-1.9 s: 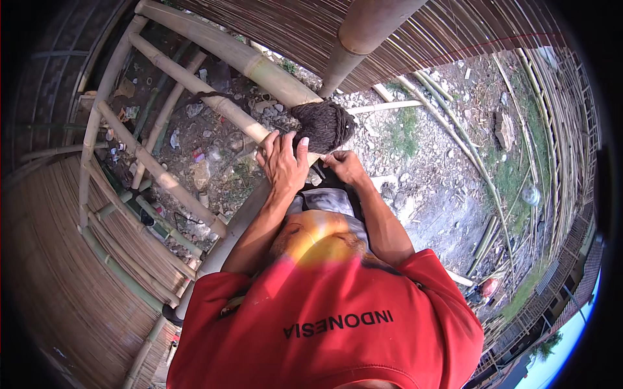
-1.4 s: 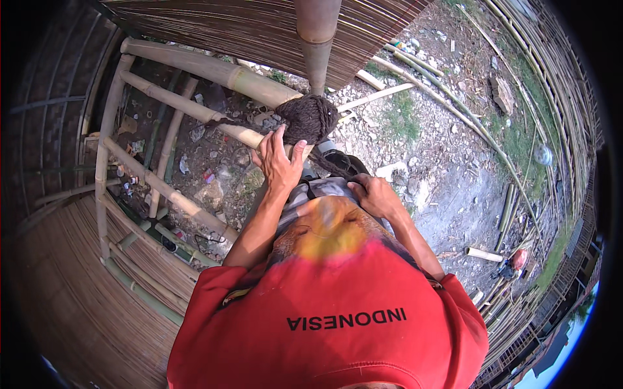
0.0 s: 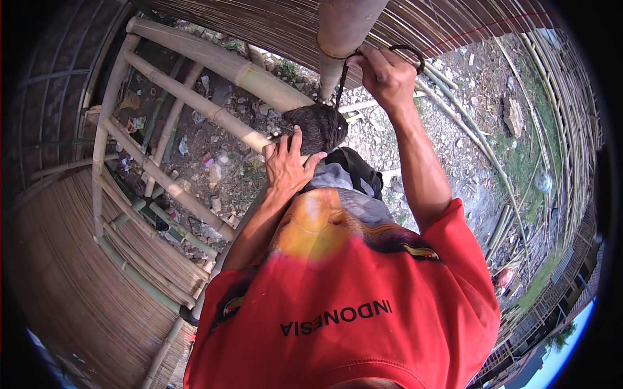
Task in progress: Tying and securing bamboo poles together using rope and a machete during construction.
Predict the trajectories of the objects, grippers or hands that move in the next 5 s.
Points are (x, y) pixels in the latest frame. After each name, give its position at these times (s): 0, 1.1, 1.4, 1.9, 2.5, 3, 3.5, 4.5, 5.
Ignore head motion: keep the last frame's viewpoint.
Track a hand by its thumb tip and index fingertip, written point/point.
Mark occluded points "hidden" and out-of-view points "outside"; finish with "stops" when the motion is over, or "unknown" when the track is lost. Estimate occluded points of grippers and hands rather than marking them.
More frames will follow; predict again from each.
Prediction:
dark brown fiber rope: (329, 119) (319, 121) (316, 121) (314, 127) (317, 135) (311, 135) (308, 129) (304, 119) (304, 118)
left hand: (323, 154)/(296, 127) (323, 153)/(297, 129) (324, 153)/(297, 128) (317, 149)/(294, 128) (300, 85)/(319, 92) (281, 104)/(293, 102) (273, 104)/(273, 107) (275, 94)/(278, 99) (261, 108)/(270, 104)
right hand: (353, 56)/(359, 47) (329, 107)/(333, 103) (328, 107)/(329, 101) (326, 109)/(322, 101) (328, 112)/(322, 102) (331, 104)/(327, 95) (334, 117)/(340, 106) (320, 121)/(338, 111) (322, 121)/(340, 111)

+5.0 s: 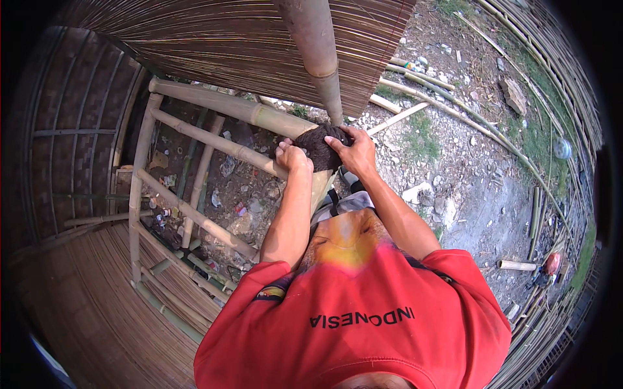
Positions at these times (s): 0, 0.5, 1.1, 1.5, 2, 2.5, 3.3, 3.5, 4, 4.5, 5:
dark brown fiber rope: (317, 146) (319, 154) (318, 142) (328, 141) (328, 152) (324, 158) (321, 153) (322, 148) (321, 155) (324, 159) (325, 159)
left hand: (278, 143)/(285, 139) (284, 138)/(287, 134) (290, 133)/(291, 136) (302, 133)/(298, 129) (328, 134)/(320, 123) (332, 143)/(322, 124) (329, 146)/(318, 125) (332, 147)/(314, 126) (332, 143)/(316, 128) (351, 124)/(342, 138) (348, 119)/(338, 137)
right hand: (329, 139)/(343, 128) (280, 139)/(274, 129) (320, 105)/(316, 98) (362, 85)/(371, 82) (367, 133)/(372, 137) (361, 154)/(366, 166) (364, 137)/(366, 142) (359, 126)/(363, 131) (354, 172)/(359, 176) (342, 183)/(345, 174) (336, 186)/(340, 175)

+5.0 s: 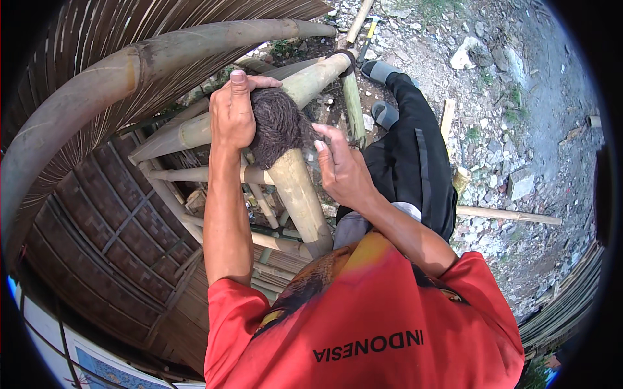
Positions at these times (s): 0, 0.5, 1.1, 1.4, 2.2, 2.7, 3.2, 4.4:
dark brown fiber rope: (277, 124) (258, 121) (264, 119) (268, 119) (281, 114) (264, 121) (262, 122) (278, 125)
left hand: (233, 68)/(272, 81) (211, 151)/(218, 137) (264, 195)/(264, 189) (247, 179)/(246, 174) (274, 145)/(276, 140) (239, 190)/(237, 186) (234, 181)/(233, 176) (267, 149)/(281, 139)
right hand: (317, 147)/(317, 126) (267, 165)/(312, 127) (286, 168)/(323, 118) (308, 133)/(316, 91) (321, 128)/(317, 114) (301, 138)/(306, 124) (297, 138)/(306, 124) (286, 134)/(277, 132)

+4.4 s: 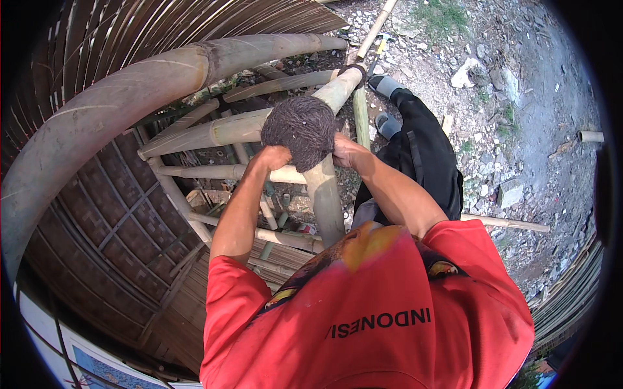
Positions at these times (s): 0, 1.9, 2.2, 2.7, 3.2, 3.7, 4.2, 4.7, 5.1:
dark brown fiber rope: (302, 132) (301, 121) (296, 124) (304, 121) (300, 119) (299, 108) (304, 137) (306, 121) (307, 117)
left hand: (290, 153)/(302, 145) (341, 152)/(341, 145) (340, 154)/(341, 151) (340, 154)/(342, 154) (341, 149)/(344, 150) (335, 140)/(338, 132) (347, 149)/(346, 141) (359, 142)/(350, 132) (362, 133)/(358, 130)
right hand: (310, 141)/(301, 138) (355, 148)/(347, 147) (316, 77)/(286, 95) (313, 88)/(288, 107) (314, 94)/(290, 98) (300, 90)/(282, 82) (347, 135)/(329, 133) (355, 123)/(363, 117) (362, 114)/(361, 113)

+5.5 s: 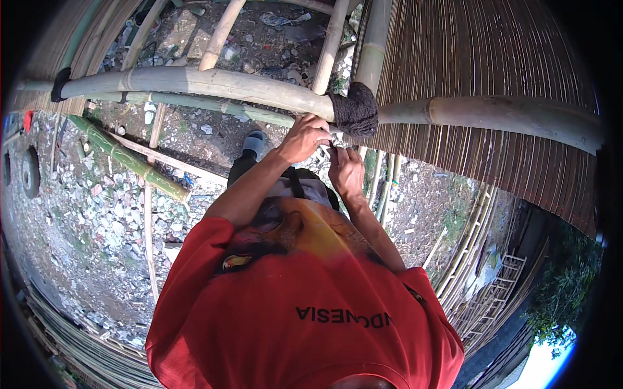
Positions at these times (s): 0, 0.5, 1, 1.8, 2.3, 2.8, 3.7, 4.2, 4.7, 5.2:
left hand: (324, 142)/(329, 141) (323, 140)/(330, 144) (321, 142)/(322, 141) (320, 134)/(314, 132) (326, 116)/(331, 120) (320, 118)/(325, 116) (338, 132)/(335, 126) (323, 124)/(330, 125) (335, 121)/(340, 124) (331, 131)/(331, 136)
right hand: (334, 153)/(336, 149) (328, 154)/(321, 165) (328, 142)/(326, 149) (328, 124)/(323, 128) (327, 125)/(326, 137) (325, 128)/(340, 124) (343, 138)/(352, 111) (342, 133)/(357, 109) stops

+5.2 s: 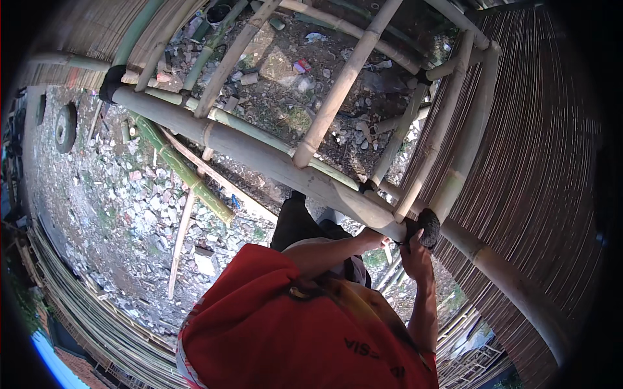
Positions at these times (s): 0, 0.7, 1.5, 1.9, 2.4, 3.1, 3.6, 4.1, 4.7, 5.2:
dark brown fiber rope: (423, 228) (410, 220) (409, 229) (412, 232) (420, 225) (431, 211) (429, 212) (425, 223) (407, 232) (422, 237)
left hand: (391, 236)/(389, 239) (386, 232)/(389, 233) (376, 214)/(375, 218) (377, 223)/(376, 227) (281, 221)/(279, 218) (197, 202)/(199, 201) (209, 215)/(210, 221) (200, 193)/(200, 193) (210, 192)/(209, 193) (214, 218)/(213, 219)
right hand: (402, 245)/(422, 228) (387, 248)/(416, 241) (380, 239)/(372, 245) (376, 240)/(363, 241) (403, 228)/(413, 226) (413, 214)/(430, 213) (408, 213)/(414, 212) (403, 219)/(409, 222) (350, 241)/(360, 241) (342, 251)/(357, 244)

